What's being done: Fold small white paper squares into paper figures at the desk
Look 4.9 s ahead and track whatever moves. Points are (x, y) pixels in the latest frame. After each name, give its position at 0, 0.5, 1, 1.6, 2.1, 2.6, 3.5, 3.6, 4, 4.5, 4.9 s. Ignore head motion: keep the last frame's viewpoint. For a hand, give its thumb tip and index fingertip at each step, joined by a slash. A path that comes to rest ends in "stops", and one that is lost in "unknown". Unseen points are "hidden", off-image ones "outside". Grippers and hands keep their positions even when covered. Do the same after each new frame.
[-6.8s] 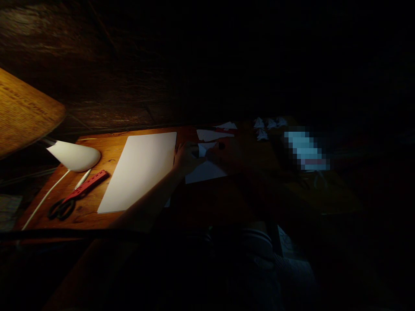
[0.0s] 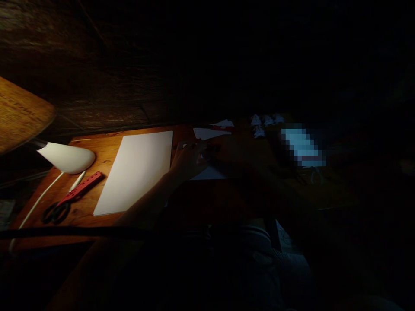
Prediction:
left hand: (204, 162)/(207, 147) (200, 160)/(205, 154) (198, 161)/(202, 158) (199, 163)/(201, 163) (200, 163)/(199, 163) (200, 162)/(199, 164) (196, 163)/(198, 162) (196, 163)/(200, 159) stops

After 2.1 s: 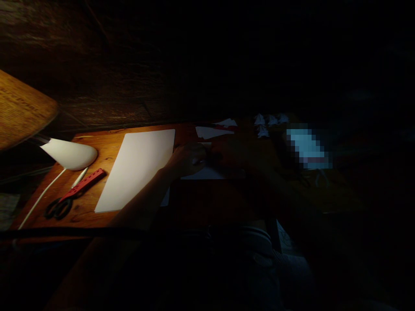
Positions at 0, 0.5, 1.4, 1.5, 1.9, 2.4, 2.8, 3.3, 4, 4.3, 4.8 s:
right hand: (212, 160)/(211, 162) (214, 161)/(212, 159) (211, 162)/(207, 159) (211, 163)/(204, 159) (212, 163)/(202, 160) (210, 163)/(202, 160) (210, 161)/(202, 159) (212, 164)/(208, 159) (211, 161)/(208, 158) (213, 164)/(209, 157) (215, 165)/(212, 164)

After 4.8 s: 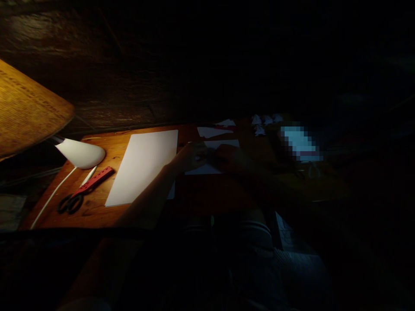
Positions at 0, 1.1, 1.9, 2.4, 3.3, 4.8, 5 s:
small white folded paper: (206, 158) (208, 155) (207, 154) (206, 154) (207, 152) (214, 150) (214, 151)
left hand: (205, 158)/(203, 159) (206, 158)/(208, 160) (198, 159)/(206, 159) (201, 158)/(207, 158) (207, 156)/(207, 154) (214, 150)/(210, 154) (214, 150)/(210, 154)
right hand: (217, 162)/(213, 161) (216, 163)/(211, 162) (218, 163)/(209, 158) (217, 164)/(210, 163) (218, 158)/(215, 150) (217, 153)/(219, 155) (217, 154)/(219, 155)

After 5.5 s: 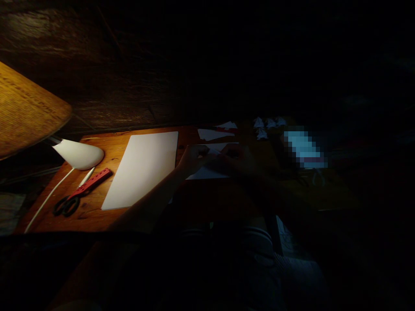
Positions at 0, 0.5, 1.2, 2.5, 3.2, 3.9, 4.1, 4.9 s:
left hand: (220, 154)/(204, 161) (218, 154)/(207, 161) (219, 154)/(208, 163) (216, 162)/(208, 167) (218, 159)/(215, 161) (221, 157)/(213, 165) (217, 158)/(213, 165) (217, 152)/(206, 159)
right hand: (217, 156)/(221, 160) (217, 156)/(219, 153) (219, 154)/(218, 156) (216, 158)/(216, 160) (220, 150)/(223, 154) (222, 151)/(227, 155) (220, 151)/(226, 155) (213, 151)/(216, 153)

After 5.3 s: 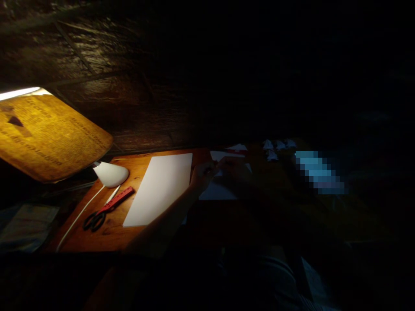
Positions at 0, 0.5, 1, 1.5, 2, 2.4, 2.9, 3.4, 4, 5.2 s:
right hand: (216, 165)/(219, 168) (218, 170)/(224, 175) (220, 169)/(223, 173) (219, 170)/(223, 175) (217, 173)/(221, 177) (221, 165)/(227, 170) (220, 168)/(227, 174) (220, 167)/(222, 174) (220, 166)/(227, 173) (219, 167)/(221, 168)

